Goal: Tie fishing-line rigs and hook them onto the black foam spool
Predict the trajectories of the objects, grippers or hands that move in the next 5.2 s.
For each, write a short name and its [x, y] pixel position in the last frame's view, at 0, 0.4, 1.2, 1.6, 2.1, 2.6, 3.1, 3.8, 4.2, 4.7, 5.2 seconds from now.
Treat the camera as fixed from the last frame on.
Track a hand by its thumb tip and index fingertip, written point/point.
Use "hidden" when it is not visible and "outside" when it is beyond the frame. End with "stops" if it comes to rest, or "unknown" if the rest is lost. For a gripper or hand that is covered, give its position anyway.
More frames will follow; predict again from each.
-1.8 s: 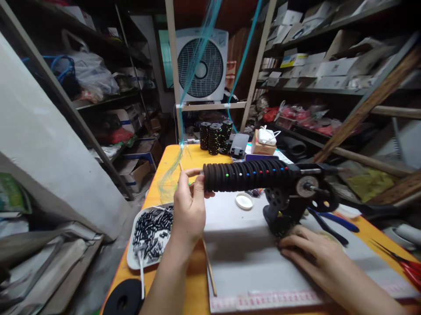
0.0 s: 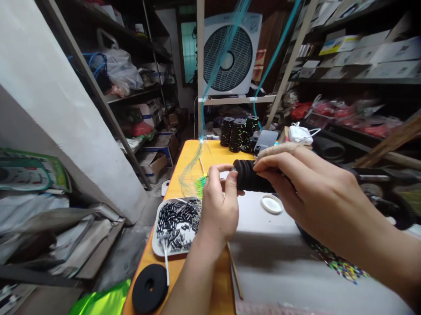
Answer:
black ribbed foam spool: [255, 178] [253, 178] [283, 176] [284, 175] [253, 179] [252, 178] [251, 178] [270, 177] [284, 174] stops
right hand: [267, 170]/[256, 173] [268, 174]/[256, 176] [320, 251]/[314, 254] [301, 217]/[294, 214] [254, 169]/[252, 171] [252, 171]/[250, 172] [253, 170]/[252, 171] [265, 183]/[260, 175] [335, 264]/[333, 268] [315, 259]/[306, 258] [301, 223]/[296, 223]

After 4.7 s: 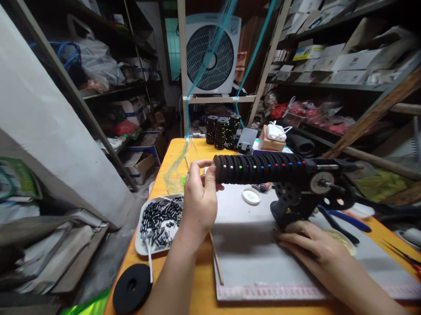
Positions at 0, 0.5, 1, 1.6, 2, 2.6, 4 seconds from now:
black ribbed foam spool: [258, 169] [259, 168] [233, 173] [232, 174] [235, 169] [262, 167] [262, 167]
wooden skewer with green loops: [185, 182] [185, 182] [185, 182] [185, 182] [185, 182] [190, 186] [207, 195]
left hand: [212, 164]/[214, 166] [212, 164]/[214, 167] [212, 165]/[213, 167] [211, 165]/[213, 167] [199, 161]/[196, 153] [130, 204]/[134, 189] [206, 304]/[188, 256]
right hand: [284, 240]/[278, 241] [267, 209]/[263, 209] [222, 161]/[220, 164] [219, 164]/[218, 170] [232, 183]/[228, 181] [192, 207]/[196, 200] [241, 217]/[229, 210]

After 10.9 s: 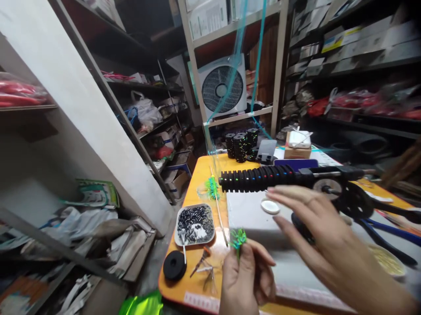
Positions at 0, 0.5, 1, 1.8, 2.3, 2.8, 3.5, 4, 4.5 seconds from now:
bunch of green line rigs: [238, 239] hidden hidden [195, 224] [225, 231] [222, 229] [194, 232] [215, 238] [221, 239]
single green line rig: hidden hidden [238, 223] [225, 198] [222, 198] stops
right hand: [276, 217]/[264, 196] [272, 209]/[261, 193] [242, 224]/[240, 231] [227, 209]/[229, 211] [224, 226]/[217, 220] [221, 221]/[219, 225] [228, 200]/[232, 202] [233, 229]/[226, 223] [228, 215]/[228, 218]

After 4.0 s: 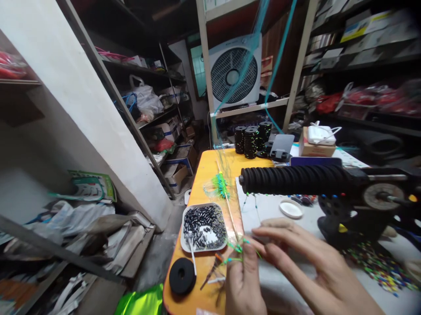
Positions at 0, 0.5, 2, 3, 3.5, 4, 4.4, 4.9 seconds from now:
bunch of green line rigs: [237, 250] [243, 252] [240, 254] [248, 255] [256, 256] [244, 255] [267, 257] [266, 258]
single green line rig: hidden [263, 230] [261, 205] stops
left hand: [243, 242]/[259, 251] [250, 246]/[259, 247] [246, 248]/[263, 251] [258, 252]/[267, 251] [266, 260]/[268, 243] [251, 250]/[269, 245] [285, 268]/[298, 258] unknown
right hand: [268, 245]/[257, 237] [262, 227]/[257, 229] [276, 245]/[268, 242] [282, 257]/[272, 244] [288, 231]/[288, 229] [280, 221]/[283, 225] [283, 267]/[277, 256] [282, 256]/[279, 254]

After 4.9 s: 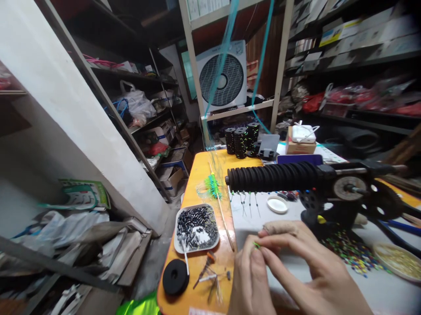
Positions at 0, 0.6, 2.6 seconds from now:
right hand: [261, 248]/[259, 246] [265, 206]/[270, 207] [309, 219]/[304, 204]

